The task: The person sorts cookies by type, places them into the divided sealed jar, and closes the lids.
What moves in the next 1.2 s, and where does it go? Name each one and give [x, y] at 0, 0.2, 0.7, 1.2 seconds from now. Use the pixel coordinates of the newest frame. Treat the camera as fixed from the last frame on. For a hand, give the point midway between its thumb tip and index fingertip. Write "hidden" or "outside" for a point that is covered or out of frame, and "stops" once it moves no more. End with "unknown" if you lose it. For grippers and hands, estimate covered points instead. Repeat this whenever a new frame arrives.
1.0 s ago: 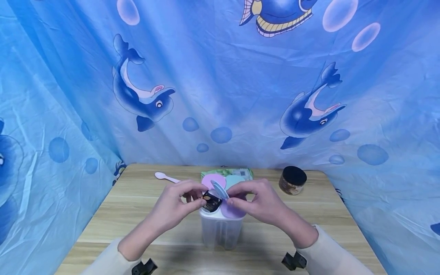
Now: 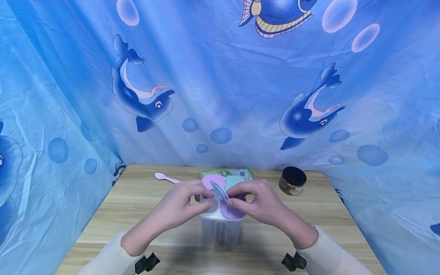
light blue flip lid: [219, 191] [219, 191] [220, 192] [214, 201]
left hand: [209, 203] [208, 188] [217, 186] [207, 198]
right hand: [222, 201] [222, 201] [223, 202] [232, 207]

